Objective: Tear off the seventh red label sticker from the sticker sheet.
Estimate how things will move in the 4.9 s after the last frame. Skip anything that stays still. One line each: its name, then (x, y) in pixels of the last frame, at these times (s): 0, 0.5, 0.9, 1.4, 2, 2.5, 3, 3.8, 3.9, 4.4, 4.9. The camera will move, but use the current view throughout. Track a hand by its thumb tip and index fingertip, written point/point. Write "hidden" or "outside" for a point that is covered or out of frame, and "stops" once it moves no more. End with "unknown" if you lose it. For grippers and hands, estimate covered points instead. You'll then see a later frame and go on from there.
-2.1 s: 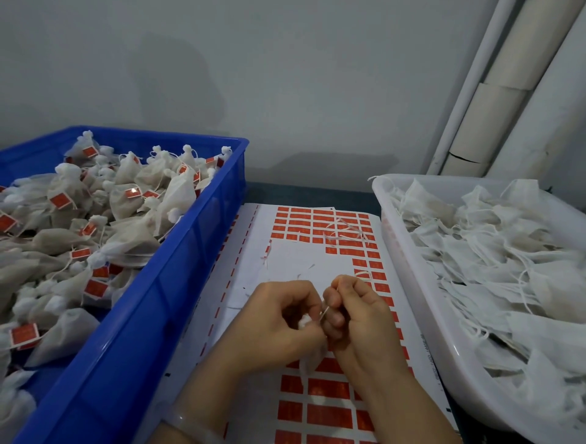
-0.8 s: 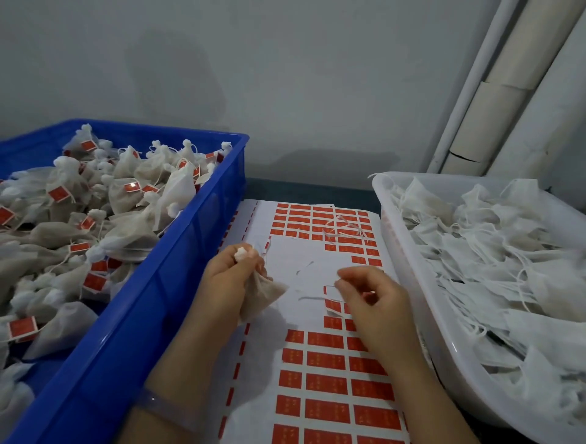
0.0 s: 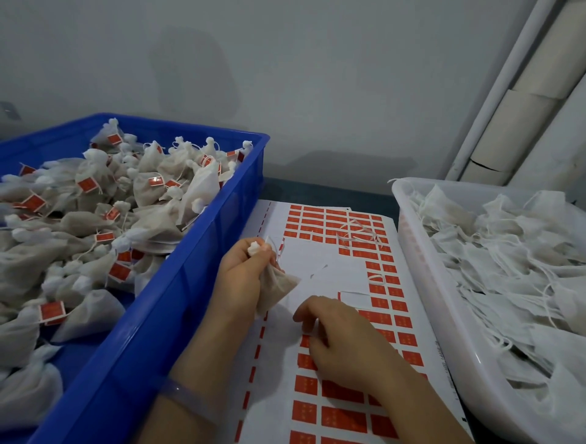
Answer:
white drawstring tea bag: (274, 284) (275, 287) (277, 288) (278, 289) (281, 291) (289, 306) (289, 284) (291, 286) (290, 285) (292, 286) (304, 324)
red label sticker: (307, 341) (307, 341) (307, 341) (309, 344) (311, 345) (320, 341) (317, 344) (350, 317) (354, 313) (373, 286) (371, 280)
left hand: (265, 241)/(274, 246) (267, 243)/(275, 251) (267, 242)/(274, 249) (269, 242)/(277, 249) (274, 245)/(282, 253) (287, 258)/(293, 269) (292, 276)/(295, 286) (296, 276)/(298, 285) (297, 276)/(298, 286) (298, 278)/(299, 288) (313, 279)/(311, 273)
right hand: (302, 327)/(286, 308) (299, 337)/(286, 322) (299, 339)/(289, 323) (303, 333)/(288, 320) (301, 329)/(291, 326) (311, 320)/(306, 324) (308, 330)/(295, 328) (347, 297)/(339, 296) (354, 292)/(346, 291) (377, 276)/(368, 268) (369, 283)/(367, 274)

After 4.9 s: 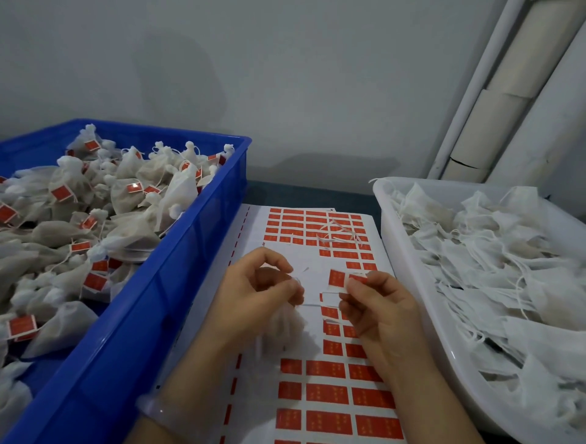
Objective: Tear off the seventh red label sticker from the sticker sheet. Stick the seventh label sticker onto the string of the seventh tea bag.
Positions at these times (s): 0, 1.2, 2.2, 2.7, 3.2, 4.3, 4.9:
white drawstring tea bag: (286, 327) (295, 353) (293, 361) (292, 359) (296, 352) (295, 355) (292, 361)
red label sticker: (347, 280) (339, 290) (321, 303) (320, 301) (320, 296) (311, 294) (315, 302)
left hand: (294, 282)/(292, 276) (323, 314)/(338, 266) (331, 329)/(350, 276) (328, 327)/(345, 276) (333, 315)/(326, 252) (317, 305)/(324, 298) (322, 310)/(329, 287)
right hand: (349, 283)/(348, 274) (345, 290)/(336, 283) (317, 300)/(331, 292) (316, 299)/(331, 287) (318, 294)/(334, 281) (326, 305)/(309, 288) (317, 305)/(307, 270)

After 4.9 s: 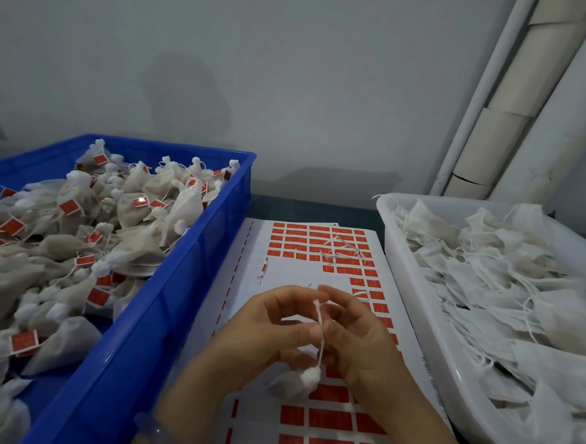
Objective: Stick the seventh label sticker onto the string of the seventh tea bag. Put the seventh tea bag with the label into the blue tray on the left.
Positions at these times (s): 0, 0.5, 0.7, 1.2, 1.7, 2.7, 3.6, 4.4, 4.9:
white drawstring tea bag: (295, 384) (298, 377) (299, 375) (299, 371) (296, 371) (295, 369) (294, 364) (193, 205) (193, 208)
red label sticker: (319, 322) (312, 310) (312, 309) (316, 310) (318, 308) (313, 304) (318, 305) (231, 188) (222, 204)
left hand: (326, 330)/(333, 306) (318, 316)/(319, 301) (317, 315)/(321, 301) (311, 310)/(312, 315) (314, 306)/(320, 305) (311, 299)/(313, 296) (316, 306)/(317, 304) (255, 261)/(273, 265) (274, 268)/(280, 272)
right hand: (321, 326)/(311, 288) (326, 321)/(316, 312) (326, 316)/(317, 310) (314, 310)/(316, 313) (318, 312)/(319, 307) (321, 310)/(321, 304) (316, 311)/(319, 313) (225, 183)/(226, 190) (295, 195)/(293, 195)

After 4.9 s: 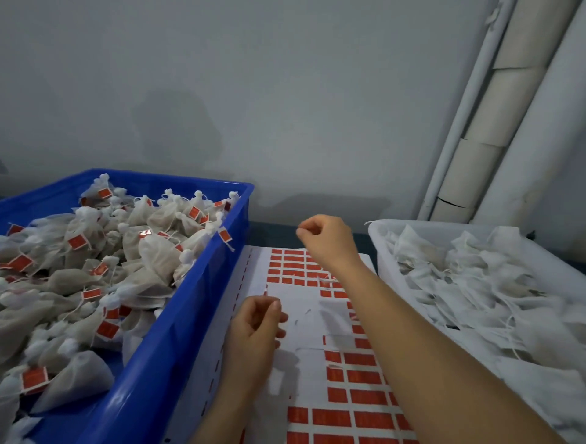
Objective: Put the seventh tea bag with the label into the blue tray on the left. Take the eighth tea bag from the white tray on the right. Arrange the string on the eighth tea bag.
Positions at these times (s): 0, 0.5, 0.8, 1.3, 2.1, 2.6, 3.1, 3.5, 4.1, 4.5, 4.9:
white drawstring tea bag: hidden hidden hidden (430, 287) (322, 374) (324, 394) (319, 370) (308, 350) (319, 376) (330, 365) (349, 358)
left hand: (275, 296)/(281, 300) (279, 299)/(281, 298) (280, 300)/(282, 300) (285, 303)/(288, 303) (326, 330)/(327, 332) (325, 335)/(328, 352) (308, 318)/(322, 331) (273, 294)/(282, 299) (315, 325)/(322, 331) (290, 305)/(299, 315) (299, 305)/(308, 311)
right hand: (293, 226)/(290, 226) (397, 284)/(400, 285) (410, 289)/(407, 282) (423, 254)/(423, 234) (313, 310)/(317, 291) (332, 330)/(332, 313) (353, 322)/(330, 310) (326, 335)/(317, 333) (323, 340)/(320, 335) (323, 335)/(325, 336) (360, 318)/(351, 312)

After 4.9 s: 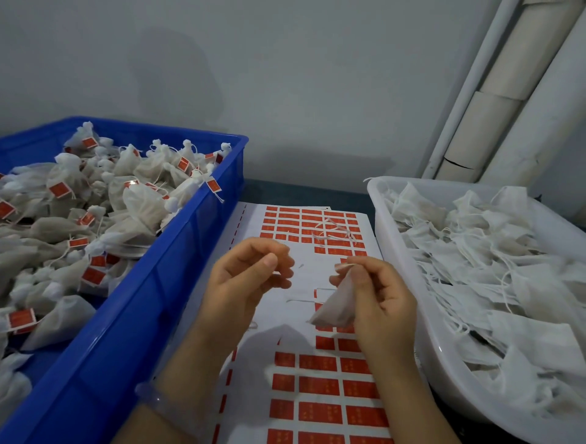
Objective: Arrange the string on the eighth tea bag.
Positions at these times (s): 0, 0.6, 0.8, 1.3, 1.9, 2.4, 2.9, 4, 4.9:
white drawstring tea bag: (337, 306) (305, 328) (319, 315) (322, 298) (296, 319) (292, 328) (286, 323) (294, 331) (307, 304)
sheet of red stickers: (309, 297) (309, 297) (309, 297) (306, 284) (311, 264) stops
left hand: (287, 252)/(296, 257) (325, 289)/(327, 280) (304, 298)/(307, 290) (305, 304)/(302, 269) (324, 279)/(324, 274) (327, 281)/(336, 290) (306, 282)/(315, 292) (316, 284)/(321, 290) (305, 280)/(311, 277)
right hand: (350, 268)/(342, 262) (324, 282)/(310, 273) (338, 272)/(325, 272) (333, 255)/(325, 254) (312, 283)/(310, 283) (331, 273)/(308, 268) (322, 282)/(321, 278) (318, 280)/(315, 273) (316, 292)/(301, 282)

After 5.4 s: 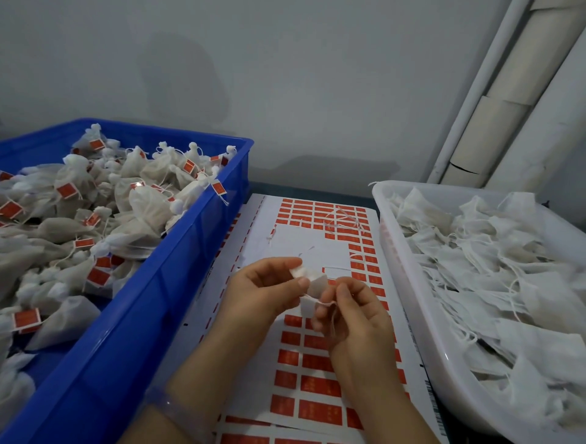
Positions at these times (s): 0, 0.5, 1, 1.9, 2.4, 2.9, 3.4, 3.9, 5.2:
white drawstring tea bag: (311, 288) (310, 281) (306, 315) (322, 321) (309, 312) (319, 311) (341, 318) (312, 303) (310, 319)
left hand: (305, 280)/(303, 262) (310, 284)/(307, 262) (309, 308)/(315, 296) (310, 301)/(324, 307) (310, 290)/(314, 310) (335, 305)/(335, 293) (337, 328)/(344, 323) (319, 302)/(322, 300) (327, 297)/(331, 275)
right hand: (339, 285)/(322, 280) (300, 296)/(303, 295) (304, 324)/(304, 326) (313, 293)/(314, 303) (301, 301)/(303, 307) (329, 299)/(311, 296) (307, 305)/(299, 307) (302, 309)/(296, 307) (322, 296)/(305, 284)

